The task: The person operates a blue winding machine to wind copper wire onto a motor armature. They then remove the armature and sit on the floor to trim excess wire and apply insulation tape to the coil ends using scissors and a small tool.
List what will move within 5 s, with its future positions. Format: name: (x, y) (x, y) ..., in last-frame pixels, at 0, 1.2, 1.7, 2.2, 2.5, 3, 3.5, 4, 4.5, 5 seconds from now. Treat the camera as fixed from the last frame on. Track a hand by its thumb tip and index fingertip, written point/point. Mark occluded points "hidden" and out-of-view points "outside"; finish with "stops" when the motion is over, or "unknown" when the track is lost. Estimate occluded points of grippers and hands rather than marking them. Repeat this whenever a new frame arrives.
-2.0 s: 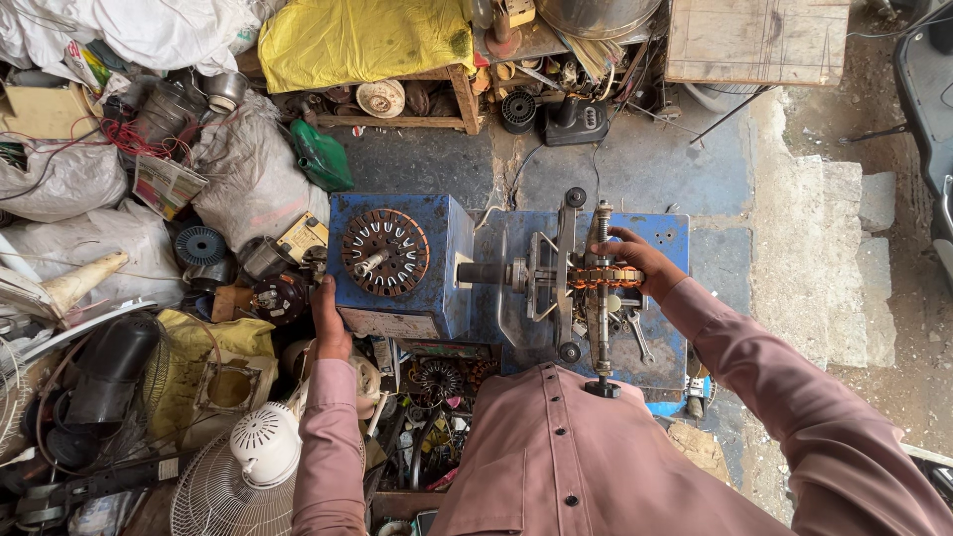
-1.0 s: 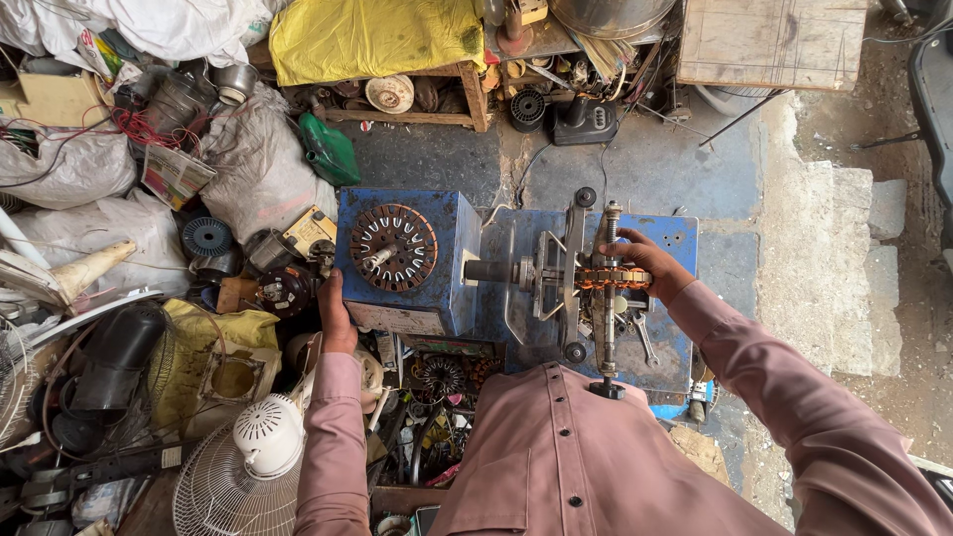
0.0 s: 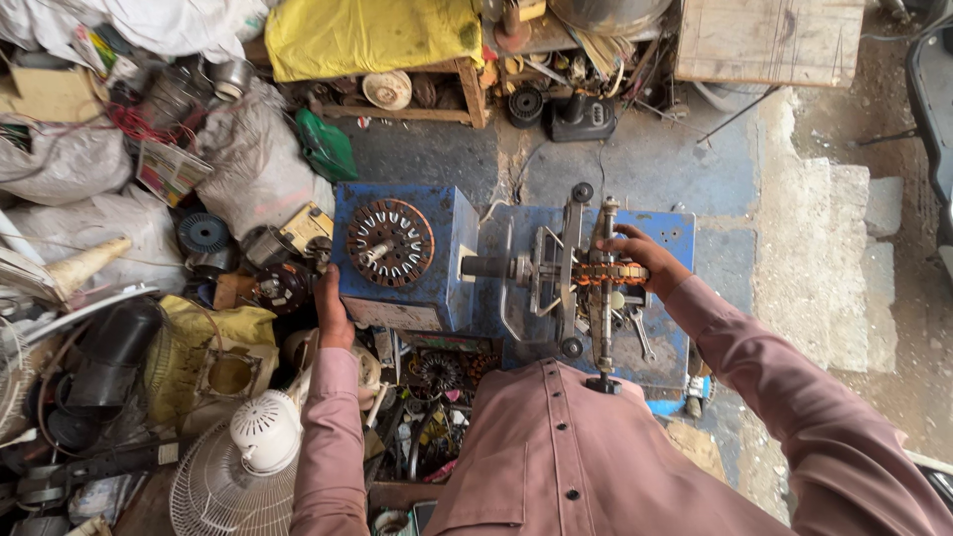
copper-wound armature on steel shaft: (609, 272) (608, 273) (609, 273) (610, 275) (636, 274) (638, 278) (644, 273) (638, 274) (634, 276) (628, 274)
left hand: (329, 261)/(340, 254) (326, 264)/(341, 260) (327, 262)/(339, 272) (412, 319)/(406, 312) (577, 241)/(579, 231) (604, 294)/(602, 294) (624, 305)/(610, 308) (642, 247)/(629, 236) (634, 217)/(622, 217) (622, 193)/(615, 198)
right hand: (601, 246)/(608, 226) (601, 246)/(605, 227) (599, 246)/(605, 227) (589, 295)/(639, 254) (663, 289)/(692, 257) (679, 278)/(691, 265) (642, 309)/(644, 292) (626, 317)/(641, 292) (690, 259)/(674, 263) (640, 271)/(657, 255)

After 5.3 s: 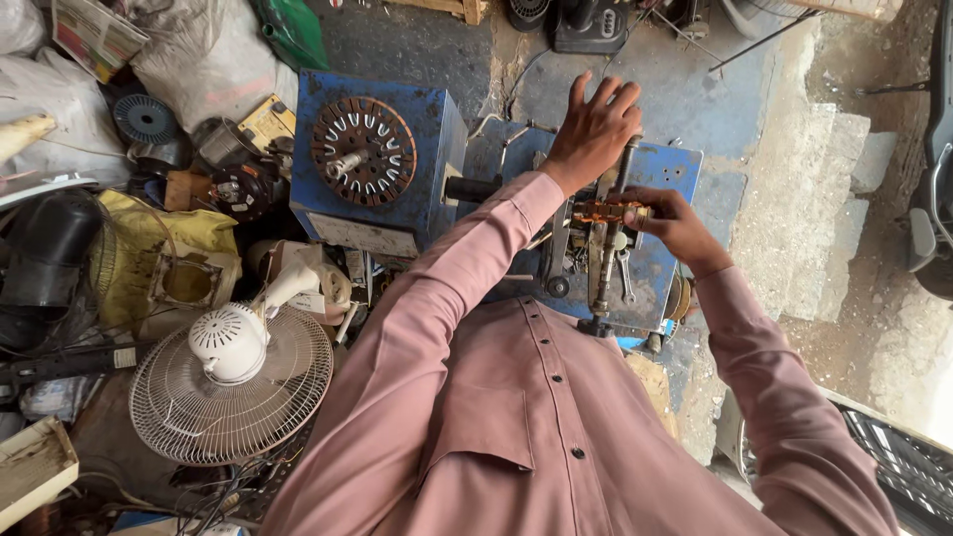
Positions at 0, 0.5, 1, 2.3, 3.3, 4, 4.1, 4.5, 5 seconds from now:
bent metal winding arm: (503, 161) (503, 161) hidden (496, 195) stops
left hand: (636, 123)/(626, 121) (640, 128)/(627, 121) (594, 185)/(598, 140) (430, 272)/(482, 270) (425, 262)/(435, 274) (273, 178)/(276, 172) (279, 166)/(290, 155) (287, 163)/(294, 157) (289, 163)/(301, 160)
right hand: (624, 217)/(612, 199) (615, 213)/(606, 200) (605, 202)/(600, 186) (602, 176)/(613, 166) (600, 177)/(609, 160) (601, 176)/(609, 160) (600, 177)/(609, 161) (599, 177)/(609, 163) (600, 176)/(607, 155)

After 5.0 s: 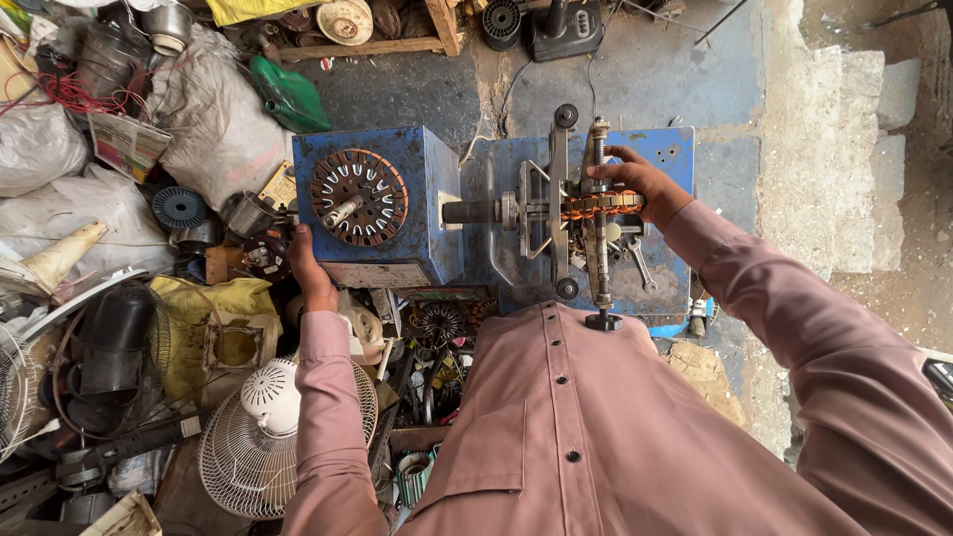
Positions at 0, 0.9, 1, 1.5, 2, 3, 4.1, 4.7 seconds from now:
left hand: (298, 221)/(310, 216) (301, 220)/(316, 230) (300, 218)/(317, 232) (300, 218)/(317, 237) (300, 219)/(318, 234) (299, 219)/(317, 232) stops

